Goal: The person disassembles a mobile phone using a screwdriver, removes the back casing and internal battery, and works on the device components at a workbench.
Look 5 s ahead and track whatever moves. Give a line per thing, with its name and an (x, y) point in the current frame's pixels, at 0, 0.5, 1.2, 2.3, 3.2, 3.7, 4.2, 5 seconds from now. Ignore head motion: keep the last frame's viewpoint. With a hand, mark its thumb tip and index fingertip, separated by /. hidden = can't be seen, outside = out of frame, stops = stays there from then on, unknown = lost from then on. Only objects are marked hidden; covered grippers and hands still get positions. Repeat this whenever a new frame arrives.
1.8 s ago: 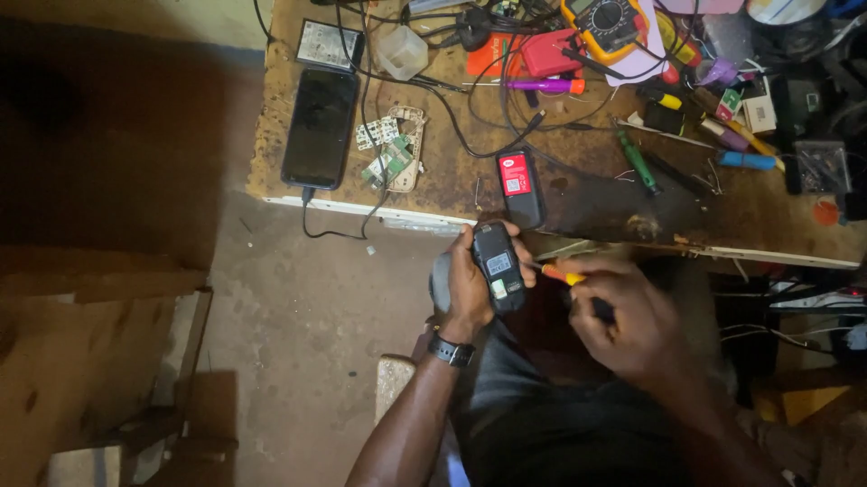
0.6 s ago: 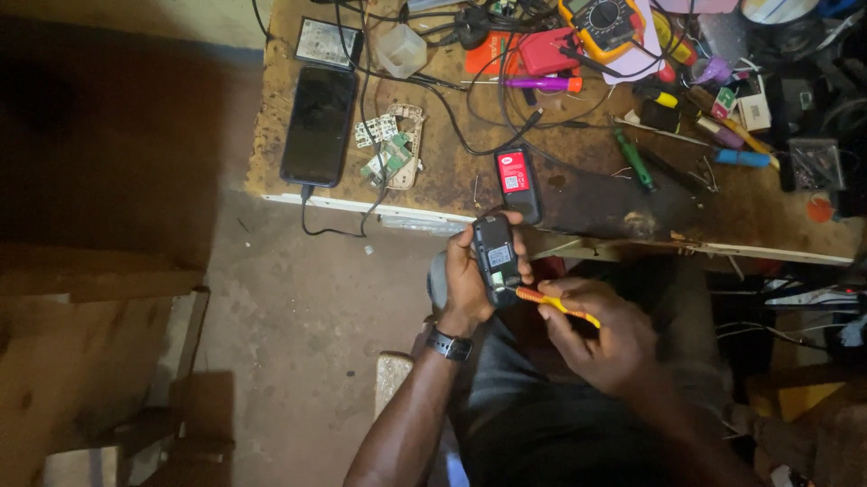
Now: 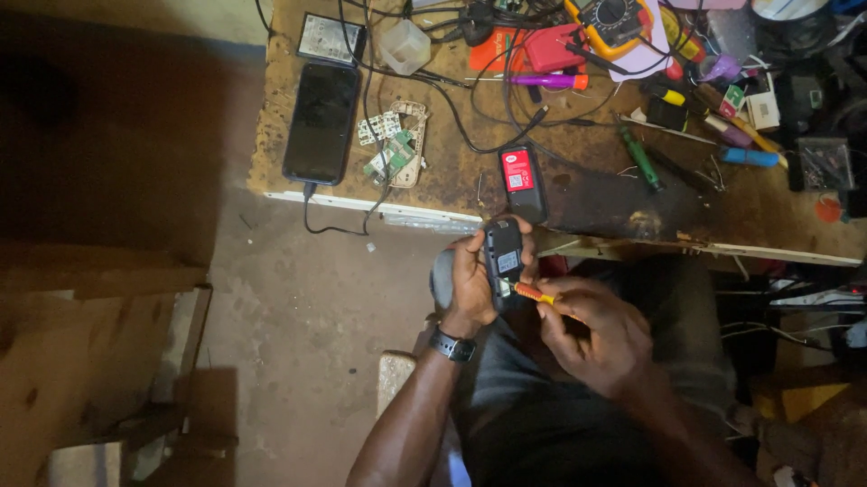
orange and yellow screwdriver: (542, 296) (530, 294) (529, 294) (519, 288) (523, 288) (525, 294) (536, 283) (519, 285)
right hand: (529, 307)/(549, 302) (547, 312)/(544, 309) (539, 302)/(546, 298) (539, 310)/(529, 304) (541, 316)/(540, 314) (550, 318)/(532, 313) (530, 291)/(537, 272) (518, 299)/(522, 282)

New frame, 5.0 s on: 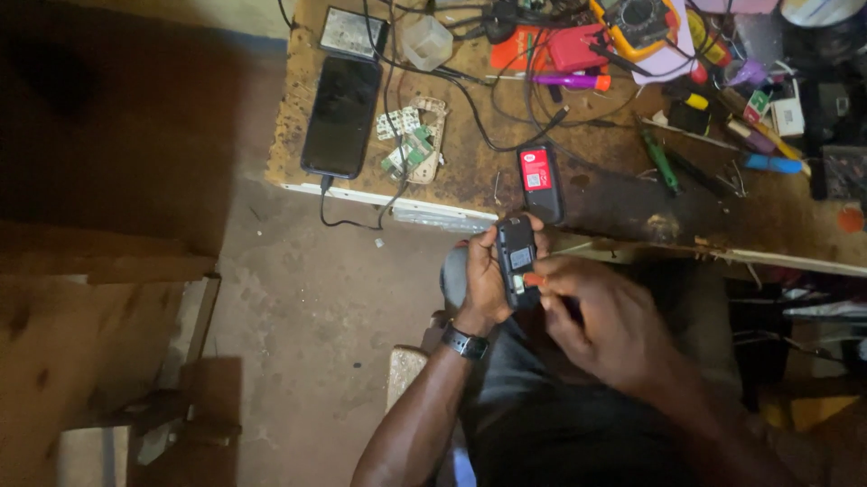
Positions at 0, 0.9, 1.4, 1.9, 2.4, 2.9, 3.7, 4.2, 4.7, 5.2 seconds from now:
black phone with open back: (519, 261) (519, 259) (519, 260) (519, 262) (520, 260) (516, 258) (525, 257) (503, 242) (507, 249) (510, 253)
orange and yellow screwdriver: (538, 281) (556, 282) (551, 283) (554, 287) (556, 287) (600, 235) (605, 248) (566, 311) (605, 293) (610, 288)
left hand: (493, 228)/(536, 223) (494, 227)/(539, 221) (494, 228)/(538, 224) (495, 230)/(540, 224) (494, 228)/(540, 222) (486, 227)/(539, 211) (497, 223)/(547, 199) (475, 213)/(530, 195) (476, 217)/(537, 203) (481, 222)/(544, 213)
right hand: (536, 296)/(541, 279) (552, 291)/(562, 275) (547, 298)/(560, 282) (547, 296)/(553, 289) (558, 300)/(560, 293) (599, 247)/(608, 252) (606, 256)/(610, 262) (558, 322)/(566, 304) (588, 302)/(617, 295) (596, 298)/(625, 295)

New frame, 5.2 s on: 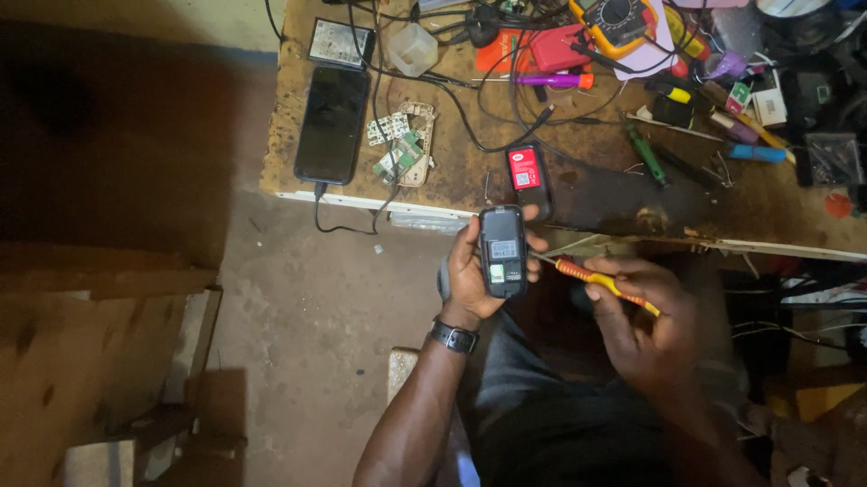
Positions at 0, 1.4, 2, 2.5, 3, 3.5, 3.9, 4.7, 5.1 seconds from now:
black phone with open back: (503, 250) (513, 257) (508, 252) (505, 250) (518, 264) (502, 308) (439, 345) (397, 342) (398, 360)
orange and yellow screwdriver: (599, 280) (576, 246) (636, 192) (587, 141) (598, 147) stops
left hand: (473, 221)/(534, 210) (489, 223)/(546, 221) (478, 221)/(536, 214) (475, 221)/(529, 208) (485, 232)/(539, 229) (508, 302)/(498, 274) (448, 343)/(435, 308) (353, 372)/(381, 338) (364, 346)/(403, 325)
right hand: (585, 289)/(613, 285) (589, 265)/(586, 257) (648, 210)/(644, 205) (594, 147)/(591, 146) (538, 295)/(532, 284) (518, 343)/(529, 320) (482, 384)/(466, 361) (447, 368)/(429, 331) (436, 404)/(420, 380)

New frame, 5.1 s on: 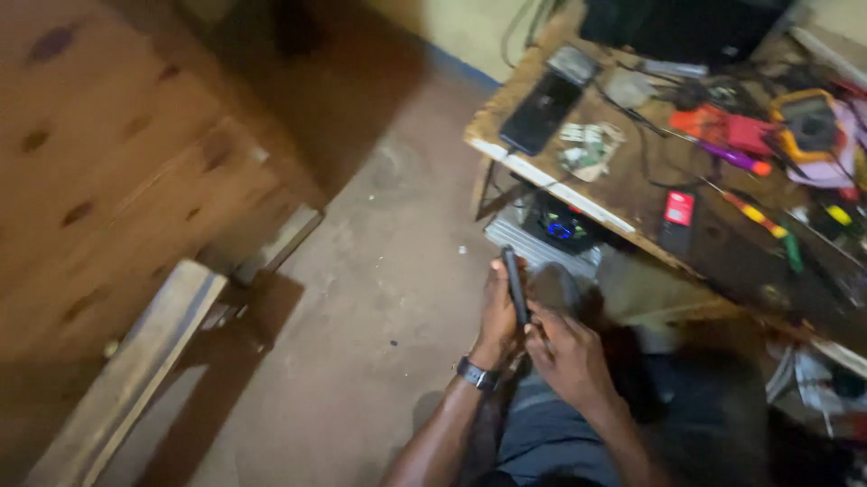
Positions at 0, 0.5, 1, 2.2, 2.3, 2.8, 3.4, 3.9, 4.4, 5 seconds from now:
black phone with open back: (516, 287) (536, 292) (537, 291) (550, 293) (550, 295) (550, 296) (719, 262) (732, 234) hidden hidden
left hand: (495, 264)/(527, 268) (517, 272)/(537, 282) (516, 271)/(527, 287) (531, 269)/(544, 283) (532, 270)/(545, 285) (533, 272)/(550, 284) (544, 284)/(551, 284) (549, 283)/(552, 287) (489, 258)/(497, 263) (431, 264)/(435, 266)
right hand: (533, 332)/(529, 308) (551, 338)/(546, 311) (549, 333)/(547, 311) (552, 333)/(554, 315) (555, 333)/(556, 318) (553, 333)/(554, 318) (732, 269)/(730, 266) (751, 240)/(749, 238) (591, 268)/(586, 266) (477, 325)/(471, 322)

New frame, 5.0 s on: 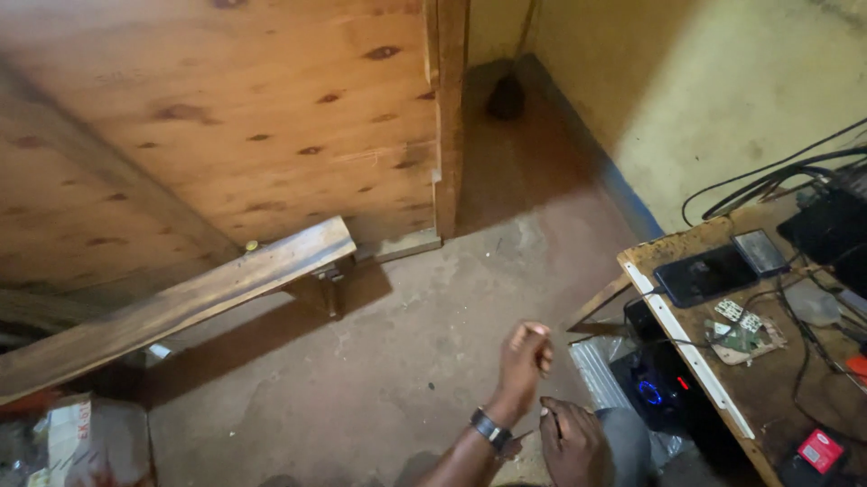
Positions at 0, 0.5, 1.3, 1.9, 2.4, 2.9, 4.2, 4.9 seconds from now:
black phone with open back: hidden hidden outside outside outside outside (750, 476) (753, 479)
left hand: (542, 335)/(544, 338) (569, 360)/(570, 367) (651, 411)/(653, 416) outside outside (744, 464)/(756, 471) (780, 480)/(762, 473) (775, 478)/(756, 475)
right hand: (549, 412)/(545, 406) (572, 416)/(571, 406) outside outside outside outside outside outside

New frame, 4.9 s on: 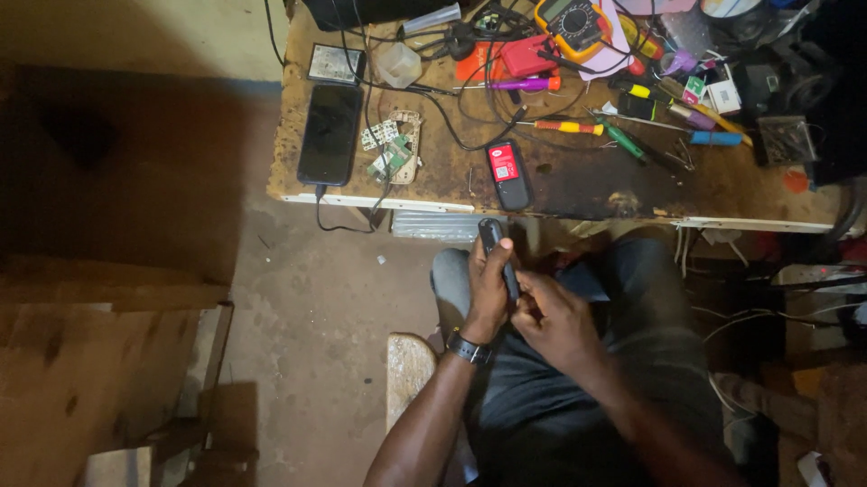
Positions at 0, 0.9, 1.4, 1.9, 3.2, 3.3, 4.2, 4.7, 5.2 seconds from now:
black phone with open back: (500, 258) (507, 264) (509, 266) (516, 269) (540, 284) (542, 285) (519, 262) stops
left hand: (506, 240)/(501, 247) (488, 237)/(506, 245) (484, 243)/(510, 247) (488, 236)/(523, 250) (530, 261)/(536, 283) (533, 263)/(536, 284) (531, 256)/(523, 253) (540, 255)/(527, 242) (523, 245)/(516, 239)
right hand: (521, 304)/(513, 275) (521, 308)/(515, 280) (521, 304)/(522, 282) (528, 305)/(530, 292) (558, 283)/(550, 263) (559, 286)/(554, 266) (527, 299)/(530, 285) (535, 305)/(540, 287) (535, 310)/(533, 271)

